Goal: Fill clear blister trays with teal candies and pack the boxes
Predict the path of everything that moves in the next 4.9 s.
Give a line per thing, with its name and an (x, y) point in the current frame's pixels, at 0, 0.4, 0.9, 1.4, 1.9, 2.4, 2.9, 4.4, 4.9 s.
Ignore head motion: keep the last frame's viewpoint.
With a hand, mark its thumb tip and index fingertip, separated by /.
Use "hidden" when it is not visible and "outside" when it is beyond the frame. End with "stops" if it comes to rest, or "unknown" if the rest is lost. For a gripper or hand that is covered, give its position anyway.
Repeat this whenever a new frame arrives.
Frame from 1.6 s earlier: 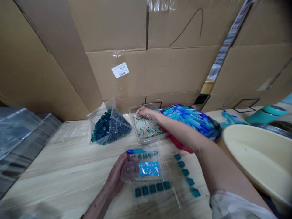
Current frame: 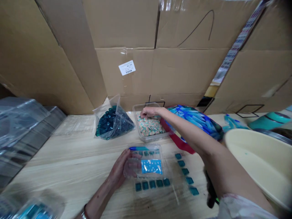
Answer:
clear blister tray with blue contents: (144, 162) (144, 162) (145, 161) (144, 159) (144, 180) (145, 187) (147, 194) outside outside
clear lid with five teal candies: (186, 172) (186, 172) (186, 172) (186, 172) (186, 172) (186, 172) (186, 172) outside outside
small stack of beige and teal pieces: hidden hidden hidden (140, 163) (140, 215) outside outside outside hidden
left hand: (130, 150)/(138, 153) (130, 151)/(137, 153) (130, 151)/(137, 152) (127, 152)/(135, 150) (136, 176)/(141, 167) (136, 185)/(145, 175) (124, 190)/(132, 182) outside outside
right hand: (147, 119)/(143, 120) (146, 120)/(144, 121) (149, 122)/(146, 122) (145, 156)/(144, 148) (145, 192)/(144, 193) (145, 209)/(141, 202) (157, 152)/(155, 147) outside outside

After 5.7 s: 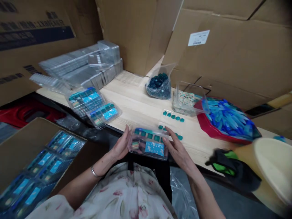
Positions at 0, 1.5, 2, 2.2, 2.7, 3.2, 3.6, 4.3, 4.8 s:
clear blister tray with blue contents: (148, 144) (105, 115) stops
clear lid with five teal candies: (150, 139) (103, 112) stops
clear blister tray: hidden hidden (137, 71) (143, 73) (178, 101) (186, 112) (180, 116) stops
small stack of beige and teal pieces: (135, 145) hidden hidden hidden (97, 120) (97, 120) hidden hidden hidden
left hand: (131, 128)/(143, 132) (131, 85)/(130, 87) (138, 80)/(140, 83) (139, 88)/(140, 91) (153, 102)/(149, 95) (164, 104)/(166, 103) (175, 105)/(174, 107) (170, 106)/(170, 110) (171, 107)/(170, 110)
right hand: (164, 139)/(164, 128) (135, 104)/(135, 106) (167, 109)/(164, 107) (166, 92)/(170, 84) (191, 106)/(191, 98) (224, 115)/(218, 113) (197, 102)/(191, 102) (183, 100)/(183, 100) (182, 100)/(182, 99)

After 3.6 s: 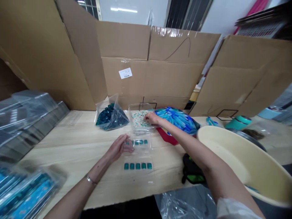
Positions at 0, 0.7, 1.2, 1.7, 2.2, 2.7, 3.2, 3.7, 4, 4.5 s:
right hand: (148, 120)/(144, 121) (139, 121)/(140, 120) (139, 121)/(139, 120) (140, 118)/(139, 117) (141, 121)/(139, 120) (141, 121)/(139, 121) (142, 118)/(142, 116) (143, 120)/(143, 119) (142, 118)/(140, 117) (140, 119)/(138, 118)

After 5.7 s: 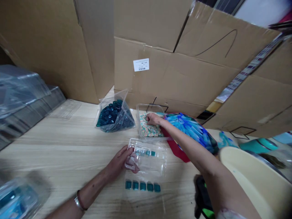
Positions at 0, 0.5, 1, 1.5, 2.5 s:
clear blister tray: (146, 157) (146, 157) (146, 157) (146, 157) (147, 179)
left hand: (133, 148)/(134, 153) (133, 149)/(135, 153) (133, 148)/(135, 152) (132, 149)/(135, 152) (139, 163)/(143, 163)
right hand: (149, 124)/(148, 122) (149, 124)/(147, 123) (149, 126)/(146, 124) (148, 126)/(147, 125) (146, 193)/(142, 182)

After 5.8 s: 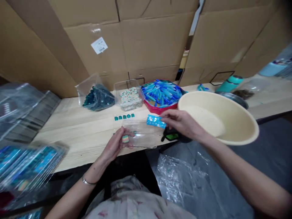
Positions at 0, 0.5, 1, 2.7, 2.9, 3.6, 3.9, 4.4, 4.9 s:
clear blister tray: (139, 135) (118, 141) (91, 143) (106, 136) (106, 136) (112, 138) (101, 142) (81, 159) (78, 165)
small stack of beige and teal pieces: (125, 139) (109, 148) (81, 153) (96, 143) (96, 142) (100, 144) (90, 149) (70, 171) (67, 178)
blue patterned packet: (156, 122) (123, 144) (97, 143) (110, 137) (111, 137) (115, 141) (105, 145) (86, 159) (84, 165)
blue pen-shaped stick: hidden hidden hidden hidden (152, 95) (112, 124) (100, 131) (76, 150) (73, 156)
left hand: (124, 129)/(130, 131) (104, 138)/(112, 138) (79, 145)/(83, 143) (93, 134)/(99, 133) (95, 135)/(99, 133) (96, 135)/(105, 134) (85, 139)/(95, 138) (62, 166)/(72, 161) (61, 170)/(71, 164)
right hand: (164, 119)/(162, 120) (131, 137)/(132, 137) (130, 96)/(127, 97) (150, 99)/(151, 99) (154, 95)/(155, 94) (123, 122)/(123, 119) (116, 126)/(114, 124) (119, 137)/(119, 137) (125, 155)/(120, 151)

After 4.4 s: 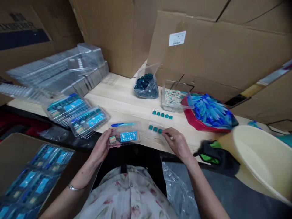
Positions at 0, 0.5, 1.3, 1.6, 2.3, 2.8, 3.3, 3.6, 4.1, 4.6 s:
clear lid with five teal candies: (159, 131) (159, 131) (133, 128) (125, 135) (103, 130) (84, 119) stops
clear blister tray: (125, 134) (120, 137) (124, 140) (123, 141) (103, 135) (87, 124) (86, 122) stops
small stack of beige and teal pieces: (113, 139) (108, 144) (115, 147) (116, 147) (91, 146) (77, 131) stops
blue patterned packet: (129, 136) (125, 141) (129, 141) (128, 141) (109, 136) (90, 122) (92, 118) stops
blue pen-shaped stick: (122, 125) (118, 128) (118, 132) (119, 131) (94, 125) hidden hidden hidden hidden hidden
left hand: (111, 132)/(115, 131) (109, 135)/(112, 134) (106, 137)/(117, 137) (111, 138)/(118, 137) (85, 134)/(90, 131) (69, 130)/(72, 123) (122, 116)/(123, 118) (149, 104)/(150, 104) unknown
right hand: (164, 133)/(161, 133) (156, 150)/(153, 144) (142, 137)/(147, 138) (129, 145)/(132, 146) (120, 126)/(120, 120) (94, 113)/(98, 109) (137, 111)/(135, 113) (162, 121)/(161, 119) (164, 128)/(161, 125) (164, 126)/(160, 121)

